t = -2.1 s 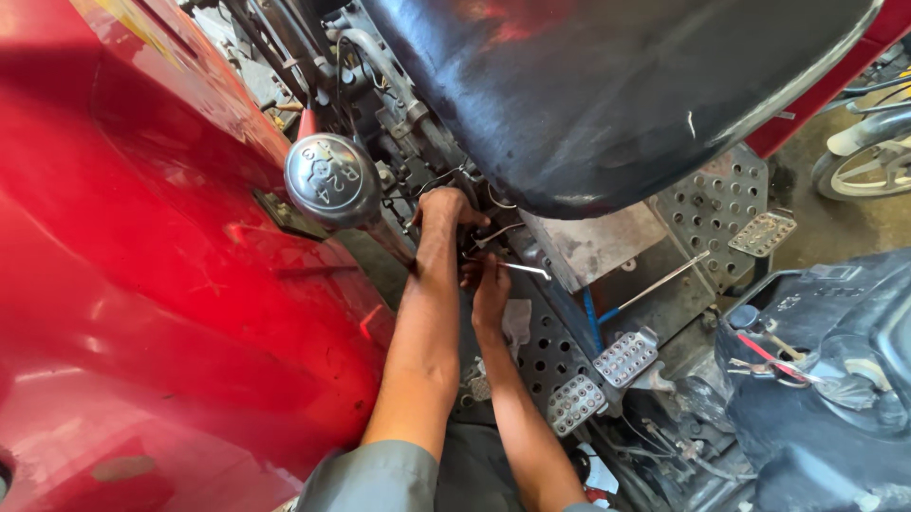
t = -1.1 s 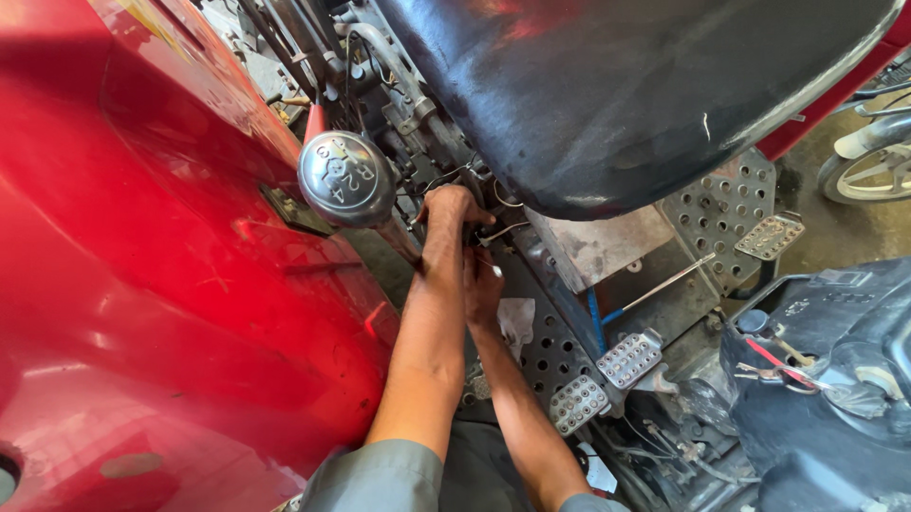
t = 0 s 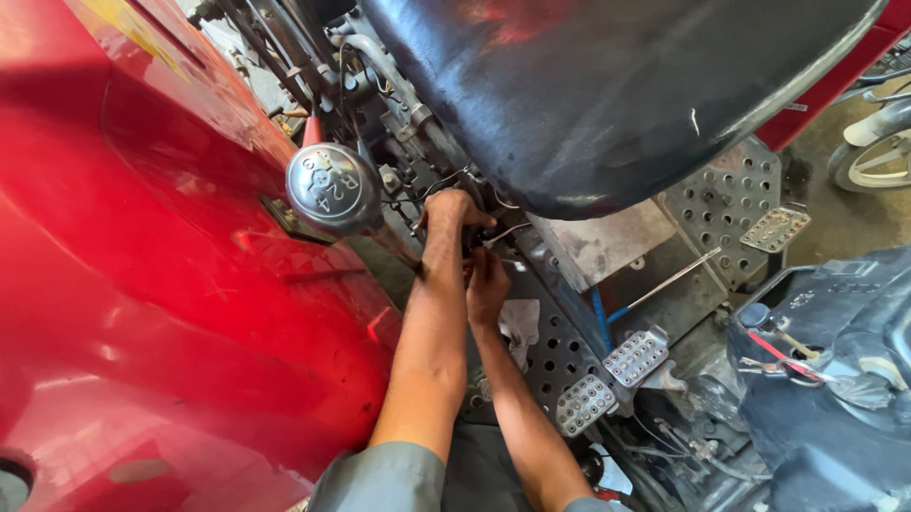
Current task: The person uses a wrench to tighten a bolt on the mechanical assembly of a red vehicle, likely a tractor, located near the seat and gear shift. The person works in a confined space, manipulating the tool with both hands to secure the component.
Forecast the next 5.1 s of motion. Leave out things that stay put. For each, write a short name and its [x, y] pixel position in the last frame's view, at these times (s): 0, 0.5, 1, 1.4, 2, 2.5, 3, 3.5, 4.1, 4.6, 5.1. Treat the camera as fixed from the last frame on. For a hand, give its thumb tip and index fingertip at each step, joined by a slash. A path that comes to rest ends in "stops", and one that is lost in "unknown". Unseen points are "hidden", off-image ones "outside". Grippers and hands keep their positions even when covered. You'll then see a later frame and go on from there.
right hand: [479, 255]/[471, 253] [489, 248]/[478, 246] [482, 254]/[472, 256] [471, 250]/[468, 253] [511, 253]/[492, 259] [493, 257]/[478, 259] [476, 256]/[471, 258] [508, 257]/[485, 258] [496, 252]/[480, 262] [474, 253]/[473, 256] [506, 263]/[485, 265]

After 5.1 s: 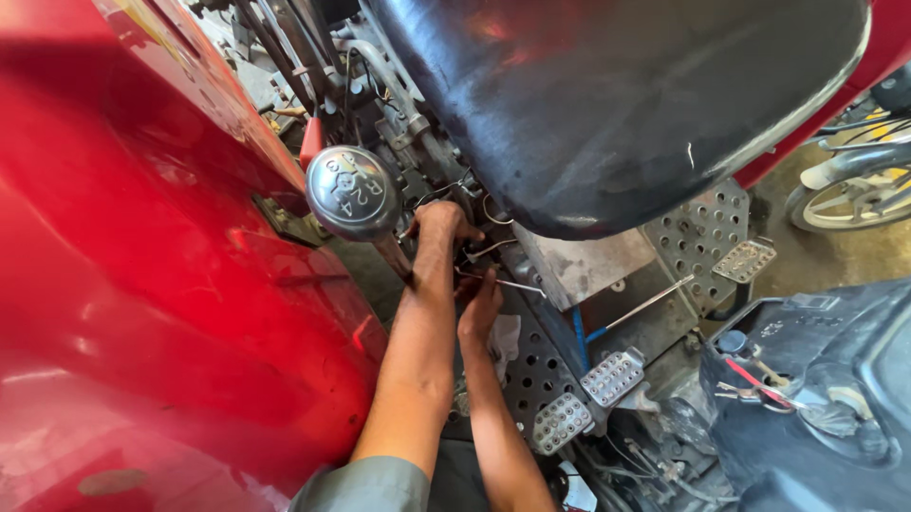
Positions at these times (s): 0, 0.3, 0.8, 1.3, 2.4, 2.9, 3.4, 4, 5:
silver ring wrench: [500, 282] [500, 279] [479, 276] [466, 272] [501, 277] [497, 280] stops
right hand: [494, 274]/[473, 275] [484, 266]/[469, 273] [449, 272]/[456, 262] [447, 271]/[445, 271] [485, 267]/[467, 267] [479, 270]/[465, 272] [439, 274]/[446, 265] [470, 267]/[460, 267] [475, 273]/[462, 273]

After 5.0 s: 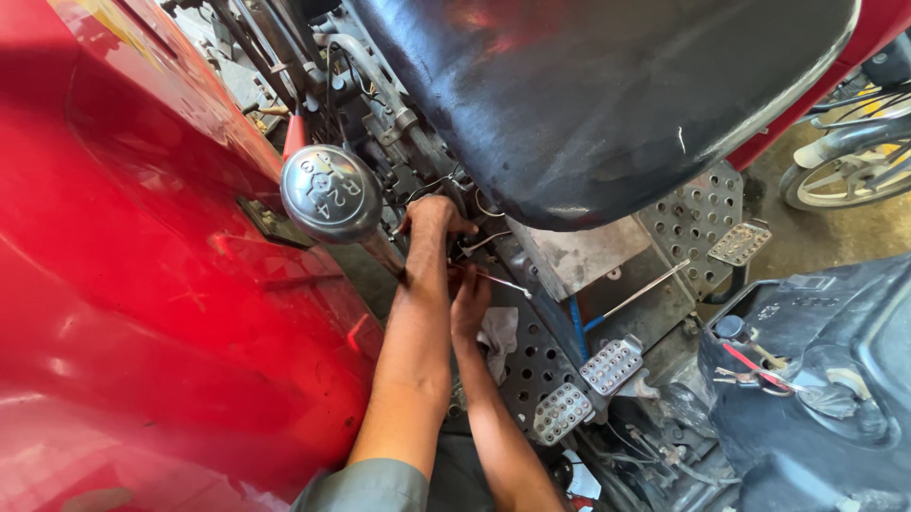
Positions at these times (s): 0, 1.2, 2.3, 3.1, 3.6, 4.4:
silver ring wrench: [494, 279] [496, 279] [491, 275] [492, 276] [492, 273] [475, 276]
right hand: [471, 267]/[458, 268] [489, 265]/[471, 267] [465, 262]/[455, 265] [482, 267]/[461, 271] [469, 261]/[458, 263] [446, 262]/[448, 259]

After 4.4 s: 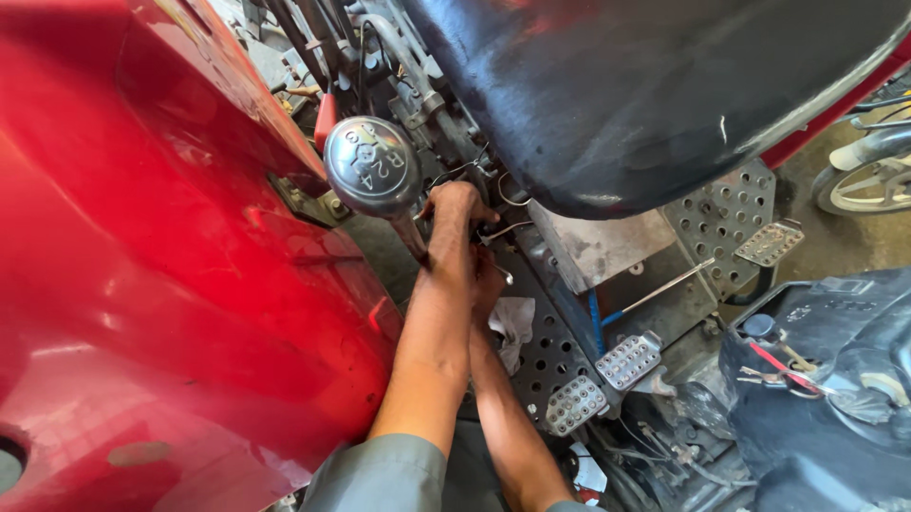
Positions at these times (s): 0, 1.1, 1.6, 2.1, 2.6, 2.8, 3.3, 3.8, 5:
silver ring wrench: [494, 266] [511, 259] [525, 271] [511, 270] [508, 264] [507, 259] [503, 260] stops
left hand: [499, 221]/[468, 211] [497, 218]/[469, 202] [477, 204]/[469, 200] [454, 263]/[453, 258] [465, 255]/[464, 248] stops
right hand: [467, 250]/[468, 247] [487, 248]/[472, 253] [485, 269]/[486, 257] [494, 279]/[485, 269] [488, 269]/[488, 266] [487, 263]/[489, 262] [469, 263]/[471, 266] [500, 269]/[504, 273] [503, 273]/[505, 273]

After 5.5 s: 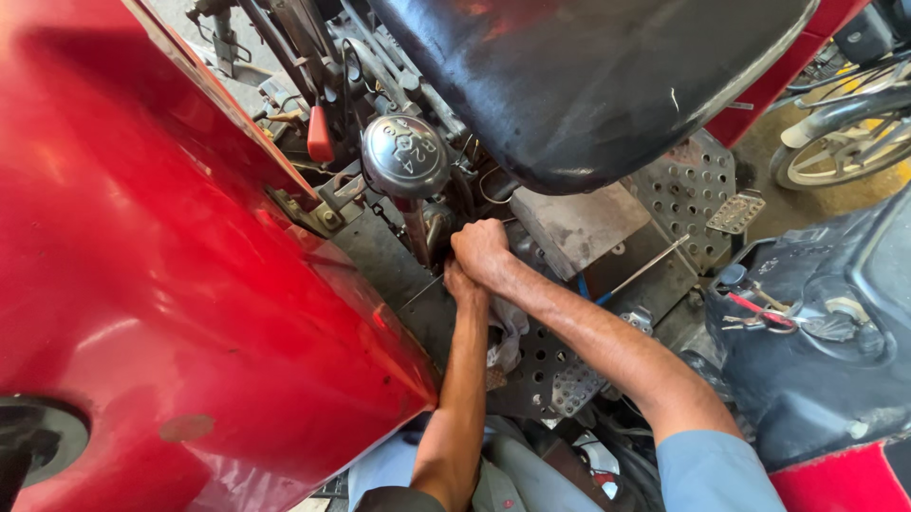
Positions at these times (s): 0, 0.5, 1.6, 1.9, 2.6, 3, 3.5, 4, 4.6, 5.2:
silver ring wrench: hidden hidden [489, 242] [488, 245] [485, 250] [481, 244] [508, 253] [501, 238] [487, 224] [496, 230]
right hand: [463, 252]/[468, 254] [459, 246]/[463, 248] [483, 248]/[484, 244] [465, 266]/[465, 260] [482, 259]/[482, 258] [456, 260]/[458, 263] [468, 258]/[466, 251] [494, 235]/[482, 241] [494, 211]/[484, 219] [481, 230]/[483, 236]

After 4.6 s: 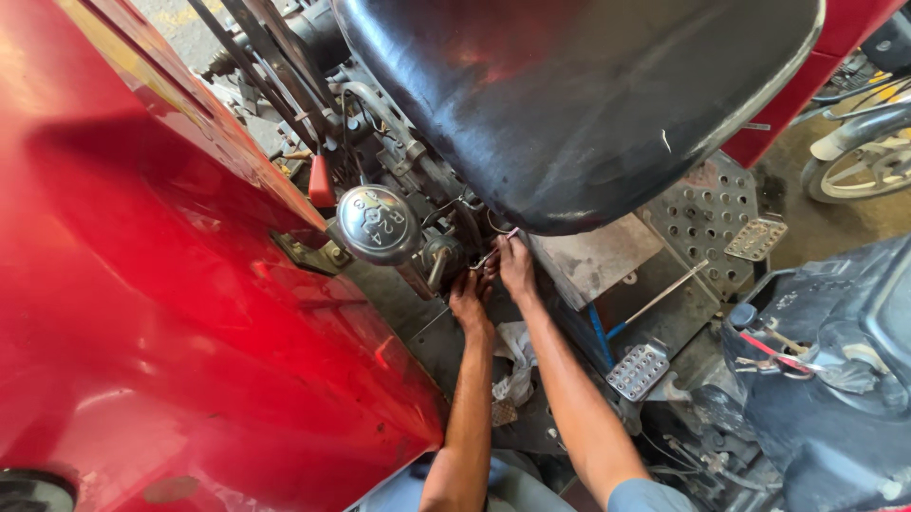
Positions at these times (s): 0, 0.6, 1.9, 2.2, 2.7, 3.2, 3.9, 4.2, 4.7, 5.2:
silver ring wrench: [495, 250] [502, 260] [486, 270] [512, 267] [470, 265] [491, 264] [500, 257] [505, 259] [488, 258] [493, 268]
right hand: [502, 237]/[492, 245] [487, 260]/[489, 266] [470, 271]/[470, 269] [502, 262]/[491, 271] [463, 269]/[467, 269] [470, 263]/[472, 267] [482, 258]/[478, 260] [493, 258]/[485, 267] [474, 263]/[473, 261] [474, 265]/[473, 268]

